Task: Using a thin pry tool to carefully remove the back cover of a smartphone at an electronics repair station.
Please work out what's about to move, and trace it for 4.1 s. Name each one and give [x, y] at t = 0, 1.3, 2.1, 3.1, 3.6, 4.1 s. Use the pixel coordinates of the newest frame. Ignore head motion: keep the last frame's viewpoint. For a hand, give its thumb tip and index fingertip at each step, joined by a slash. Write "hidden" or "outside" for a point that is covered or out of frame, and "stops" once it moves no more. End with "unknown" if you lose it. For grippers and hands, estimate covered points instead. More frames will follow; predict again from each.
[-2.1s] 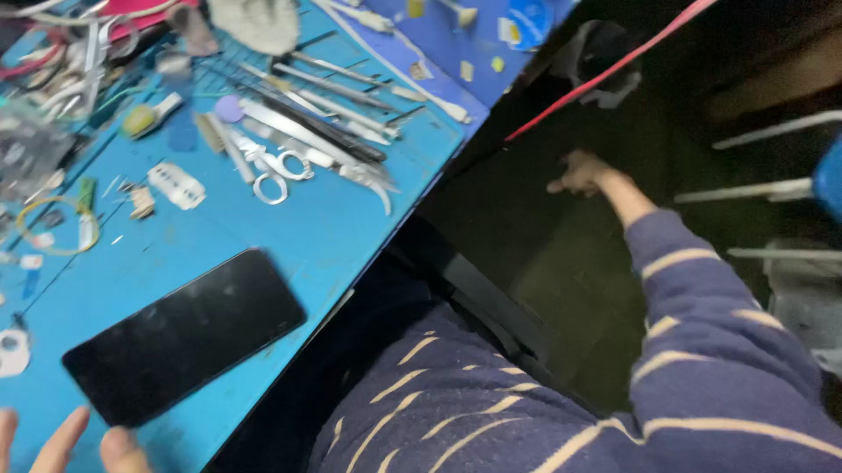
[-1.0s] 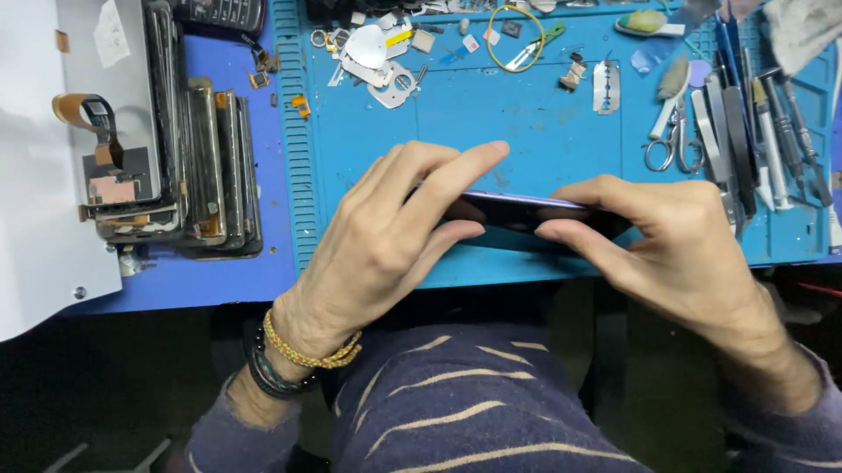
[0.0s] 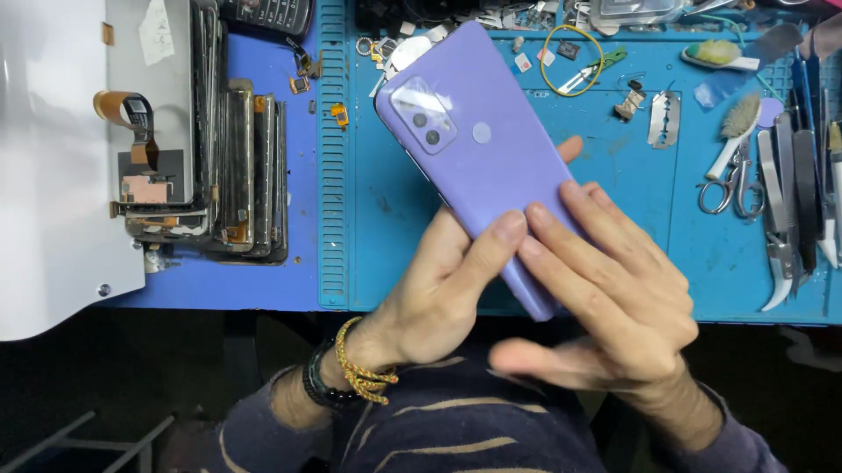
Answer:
purple smartphone: [491, 171] [455, 132] [475, 147] [468, 132] [473, 149] [469, 152]
left hand: [519, 224]/[552, 163] [475, 153]/[461, 126] [486, 158]/[458, 115] [505, 134]/[483, 86] [510, 153]/[493, 105] [506, 151]/[495, 114]
right hand: [491, 324]/[534, 235] [551, 251]/[547, 254] [559, 171]/[567, 166] [562, 203]/[565, 199] [559, 180]/[557, 178] [551, 177]/[554, 167]

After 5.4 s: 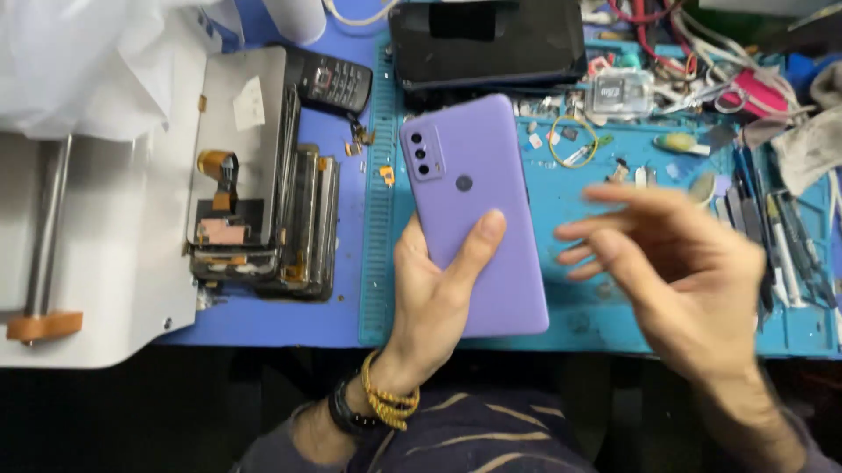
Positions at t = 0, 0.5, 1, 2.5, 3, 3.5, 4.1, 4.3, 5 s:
purple smartphone: [476, 219] [491, 268] [502, 286] [504, 285] [503, 285] [515, 287] [496, 279] [502, 280] [510, 282]
left hand: [494, 219]/[493, 205] [502, 233]/[482, 201] [521, 258]/[489, 232] [519, 259]/[486, 235] [523, 264]/[485, 238] [540, 266]/[494, 236] [517, 253]/[481, 228] [521, 258]/[485, 233] [527, 256]/[488, 230]
right hand: [601, 234]/[593, 190] [544, 343]/[547, 321] [555, 302]/[560, 301] [556, 287]/[564, 292] [558, 286]/[572, 290] [593, 274]/[602, 280] [555, 275]/[561, 283] [555, 279]/[562, 277] [562, 283]/[571, 290]

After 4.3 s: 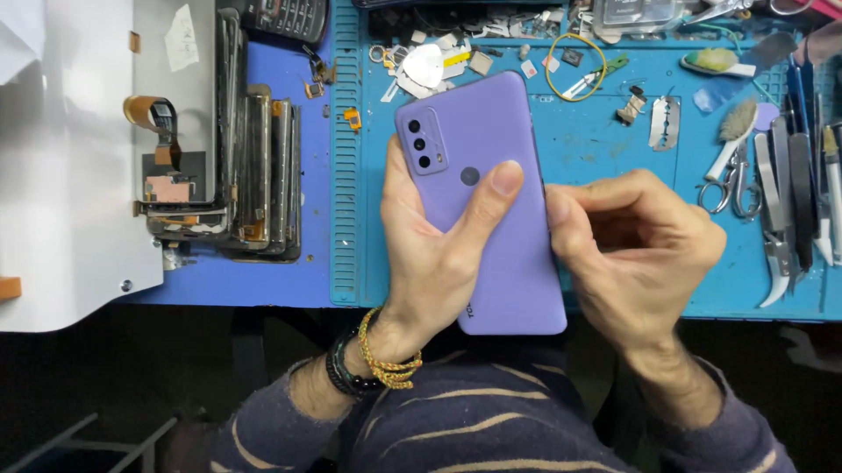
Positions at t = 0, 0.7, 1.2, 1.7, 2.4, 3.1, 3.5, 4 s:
purple smartphone: [485, 208] [494, 210] [487, 207] [497, 211] [495, 215] [500, 221] [498, 226] [508, 228]
left hand: [507, 180]/[469, 150] [515, 176]/[471, 146] [507, 179]/[471, 140] [519, 183]/[478, 147] [527, 185]/[483, 152] [526, 189]/[485, 149] [525, 190]/[494, 152] [538, 199]/[497, 161]
right hand: [557, 207]/[566, 205] [565, 212]/[575, 221] [559, 249]/[568, 241] [563, 228]/[573, 226] [575, 219]/[580, 220] [571, 219]/[580, 220] [574, 224]/[587, 214] [582, 211]/[596, 201]

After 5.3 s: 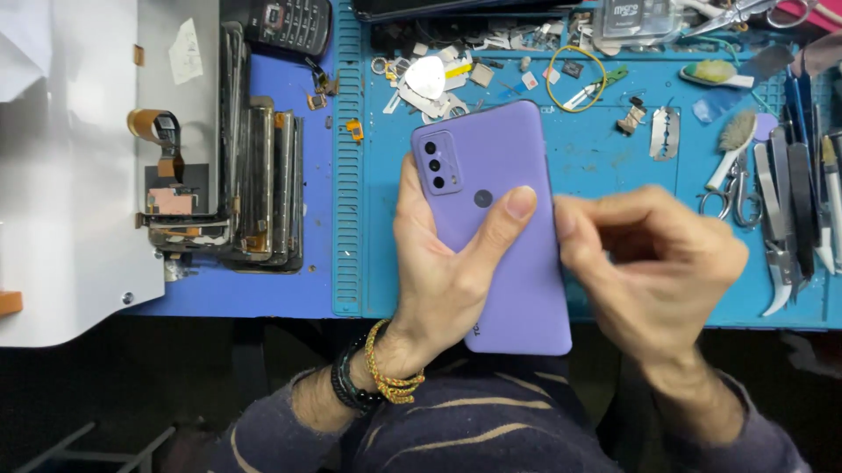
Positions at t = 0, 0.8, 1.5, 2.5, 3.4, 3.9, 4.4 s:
purple smartphone: [496, 230] [509, 245] [507, 248] [484, 253] [480, 253] [484, 251] [489, 254]
left hand: [518, 193]/[479, 162] [466, 168]/[463, 170] [527, 177]/[480, 115] [475, 169]/[443, 166] [480, 173]/[442, 164] [484, 174]/[441, 163] [485, 178]/[444, 169]
right hand: [558, 214]/[570, 208] [562, 227]/[568, 189] [552, 239]/[561, 199] [535, 201]/[544, 184] [531, 210]/[542, 195] [532, 201]/[544, 184] [537, 201]/[546, 189]

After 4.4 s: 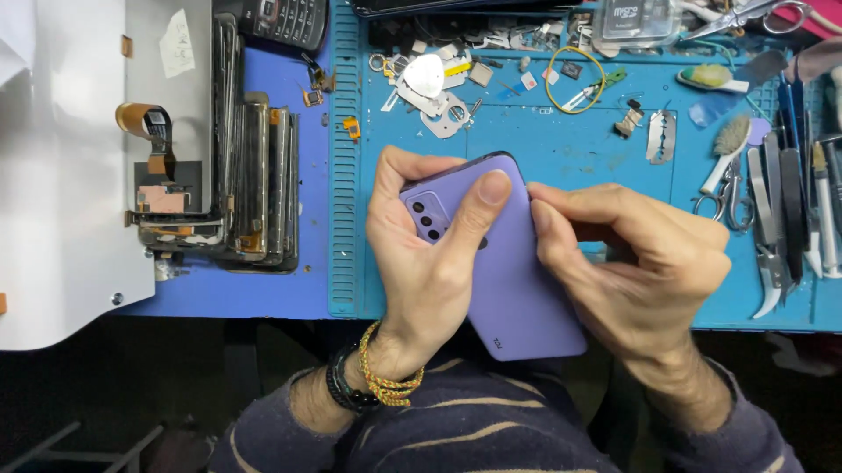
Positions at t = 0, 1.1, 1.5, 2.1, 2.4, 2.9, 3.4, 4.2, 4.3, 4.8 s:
purple smartphone: [497, 260] [502, 269] [511, 271] [512, 276] [521, 276] [513, 274] [518, 275] [513, 286] [511, 280] [510, 276]
left hand: [496, 185]/[454, 176] [515, 198]/[468, 190] [525, 205]/[476, 190] [532, 210]/[483, 190] [538, 212]/[489, 193] [531, 204]/[492, 188] [528, 196]/[485, 185] [537, 208]/[497, 192] [532, 200]/[490, 185] [530, 197]/[488, 182]
right hand: [545, 209]/[555, 197] [547, 189]/[561, 171] [557, 203]/[568, 187] [567, 211]/[577, 191] [576, 201]/[585, 186] [561, 196]/[570, 182] [567, 219]/[576, 197] [574, 189]/[579, 175] [565, 210]/[575, 191] [565, 210]/[572, 193]

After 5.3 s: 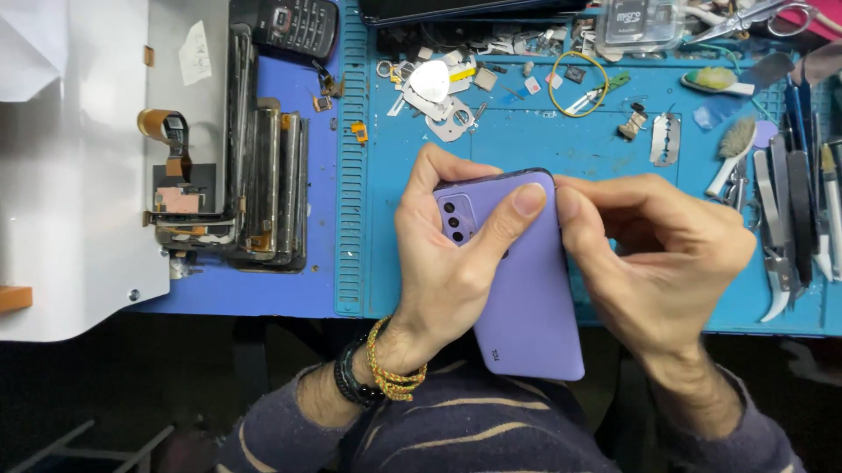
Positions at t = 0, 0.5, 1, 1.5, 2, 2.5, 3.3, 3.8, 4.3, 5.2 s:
purple smartphone: [513, 275] [511, 286] [514, 282] [508, 283] [510, 287] [515, 284] [516, 298] [513, 281] [510, 276] [507, 277]
right hand: [567, 195]/[574, 184] [594, 202]/[590, 196] [577, 198]/[584, 183] [569, 177]/[574, 167] [567, 191]/[571, 181] [567, 195]/[573, 184] [614, 175]/[595, 173] [596, 232]/[594, 208] [570, 229]/[580, 204] [622, 204]/[616, 228]

